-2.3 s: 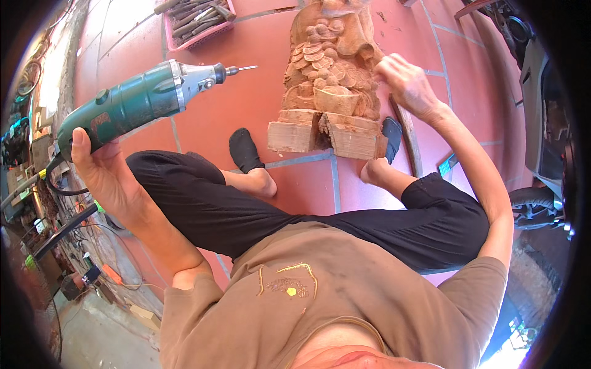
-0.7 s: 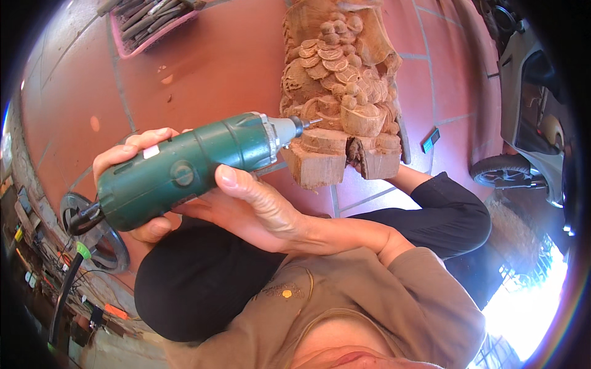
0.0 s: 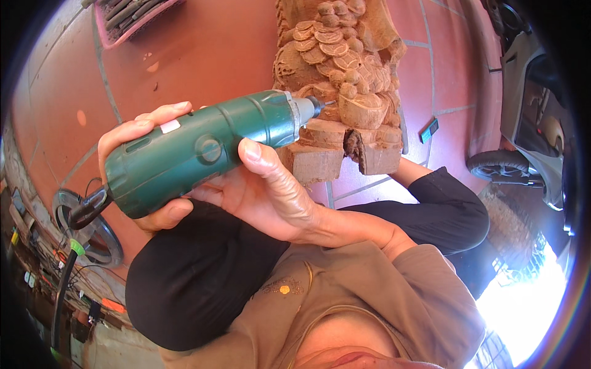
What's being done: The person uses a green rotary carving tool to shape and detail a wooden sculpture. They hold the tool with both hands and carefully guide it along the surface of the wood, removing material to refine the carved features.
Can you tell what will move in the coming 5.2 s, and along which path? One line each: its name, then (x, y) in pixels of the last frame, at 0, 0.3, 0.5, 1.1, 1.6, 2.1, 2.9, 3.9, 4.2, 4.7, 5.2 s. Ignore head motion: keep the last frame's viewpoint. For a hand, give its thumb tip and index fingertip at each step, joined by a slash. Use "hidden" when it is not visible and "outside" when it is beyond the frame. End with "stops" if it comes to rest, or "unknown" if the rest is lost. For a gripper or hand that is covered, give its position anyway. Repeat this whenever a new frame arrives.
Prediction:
green rotary carving tool: (220, 141) (226, 136) (228, 136) (216, 145) (209, 136) (209, 138) (207, 130) (207, 130) (204, 125) (211, 124) (203, 137)
left hand: (185, 213)/(137, 114) (196, 208)/(145, 108) (198, 214)/(147, 109) (189, 225)/(138, 121) (181, 206)/(139, 120) (183, 205)/(138, 122) (181, 192)/(139, 114) (181, 188)/(140, 112) (176, 189)/(133, 109) (190, 195)/(130, 102) (179, 210)/(122, 119)
right hand: (248, 137)/(203, 124) (259, 133)/(206, 123) (261, 134)/(206, 123) (246, 145)/(198, 132) (232, 139)/(193, 128) (233, 140)/(194, 128) (235, 127)/(188, 122) (234, 126)/(187, 121) (231, 119)/(184, 116) (245, 117)/(187, 116) (238, 127)/(180, 128)

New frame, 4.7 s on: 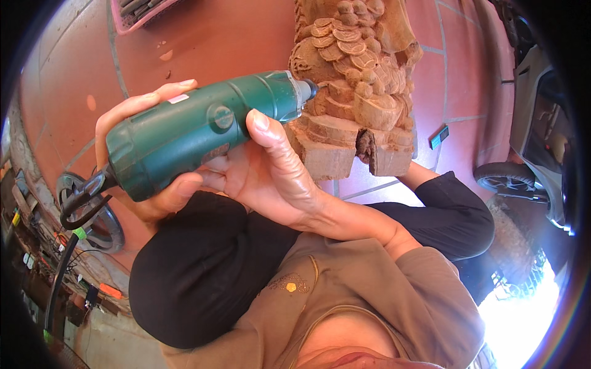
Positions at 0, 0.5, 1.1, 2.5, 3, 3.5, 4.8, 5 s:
green rotary carving tool: (223, 114) (214, 127) (207, 147) (205, 132) (204, 137) (211, 141) (230, 155) (227, 159)
left hand: (198, 184)/(141, 88) (185, 199)/(132, 105) unknown
right hand: (258, 108)/(199, 105) (252, 118)/(191, 117) (239, 142)/(185, 142) (243, 126)/(182, 125) (232, 138)/(191, 120) (231, 150)/(198, 122) (235, 170)/(197, 145) (233, 180)/(186, 157)

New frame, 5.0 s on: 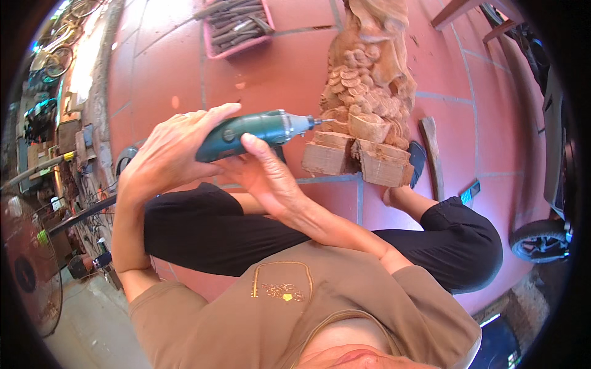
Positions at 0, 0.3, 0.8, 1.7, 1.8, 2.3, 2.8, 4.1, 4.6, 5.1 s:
green rotary carving tool: (253, 132) (253, 126) (253, 125) (260, 124) (260, 124) (263, 122) (259, 122) (265, 121) (258, 118) (265, 112)
left hand: (218, 168)/(232, 108) (211, 161)/(238, 102) (206, 154)/(239, 99) (212, 148)/(252, 98) (213, 147)/(252, 98) (215, 149)/(255, 97) (210, 149)/(249, 96) (214, 145)/(256, 96) (210, 147)/(250, 92) (217, 137)/(255, 87)

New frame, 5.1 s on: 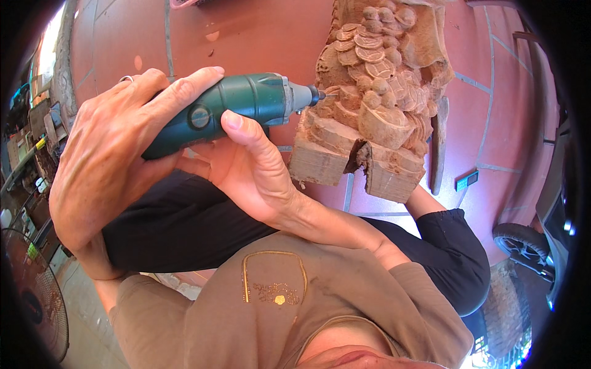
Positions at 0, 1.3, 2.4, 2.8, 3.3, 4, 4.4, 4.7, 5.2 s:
green rotary carving tool: (231, 105) (225, 120) (220, 110) (233, 116) (241, 120) (239, 117) (238, 116) (241, 114) (245, 117)
left hand: (165, 148)/(213, 65) (159, 163)/(208, 82) (178, 136)/(198, 86) (198, 141)/(216, 95) (213, 144)/(227, 102) (217, 143)/(225, 100) (212, 141)/(224, 99) (214, 140)/(224, 99) (223, 143)/(227, 101)
right hand: (236, 112)/(198, 101) (228, 129)/(194, 113) (202, 120)/(200, 115) (210, 127)/(216, 118) (219, 133)/(229, 116) (219, 131)/(228, 115) (219, 130)/(226, 114) (220, 127)/(227, 114) (224, 130)/(235, 114)

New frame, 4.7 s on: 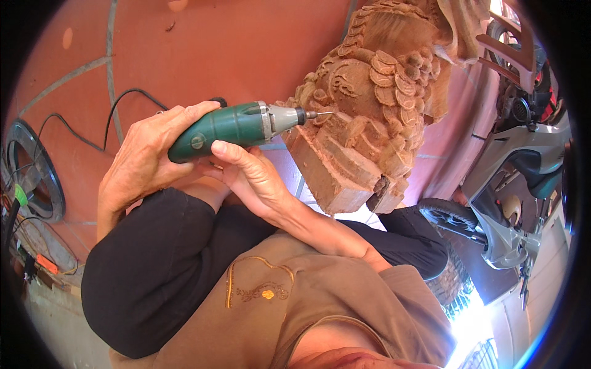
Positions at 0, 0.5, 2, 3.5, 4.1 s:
green rotary carving tool: (237, 126) (238, 129) (246, 134) (242, 130) (239, 125)
left hand: (195, 158)/(214, 104) (204, 161)/(218, 107) (214, 163)/(228, 108) (209, 162)/(227, 104) (205, 157)/(223, 102)

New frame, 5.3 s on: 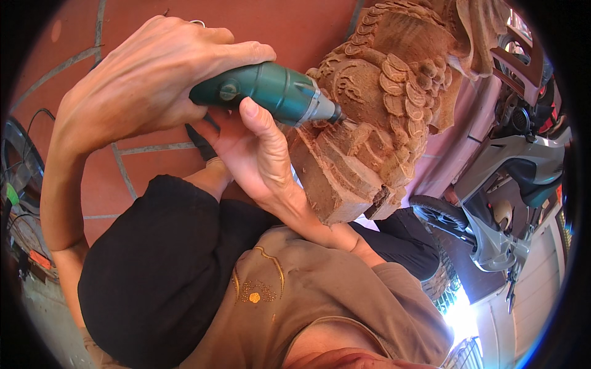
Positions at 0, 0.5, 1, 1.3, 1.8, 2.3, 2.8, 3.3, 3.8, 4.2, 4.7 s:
green rotary carving tool: (262, 89) (254, 86) (269, 86) (255, 84) (231, 108) (241, 115) (236, 111) (239, 107) (232, 112) (236, 117) (230, 119)
left hand: (203, 110)/(260, 57) (193, 106)/(246, 56) (219, 96)/(275, 51) (210, 97)/(257, 52) (184, 135)/(225, 75) (190, 138)/(231, 84) (187, 139)/(225, 82) (188, 138)/(227, 80) (186, 140)/(222, 83) (190, 138)/(228, 86) (182, 138)/(218, 90)
right hand: (247, 104)/(233, 79) (238, 95)/(228, 76) (253, 94)/(238, 75) (240, 91)/(228, 72) (208, 125)/(198, 96) (218, 133)/(209, 105) (209, 132)/(205, 97) (216, 122)/(209, 98) (212, 130)/(202, 104) (213, 135)/(205, 107) (205, 137)/(198, 107)

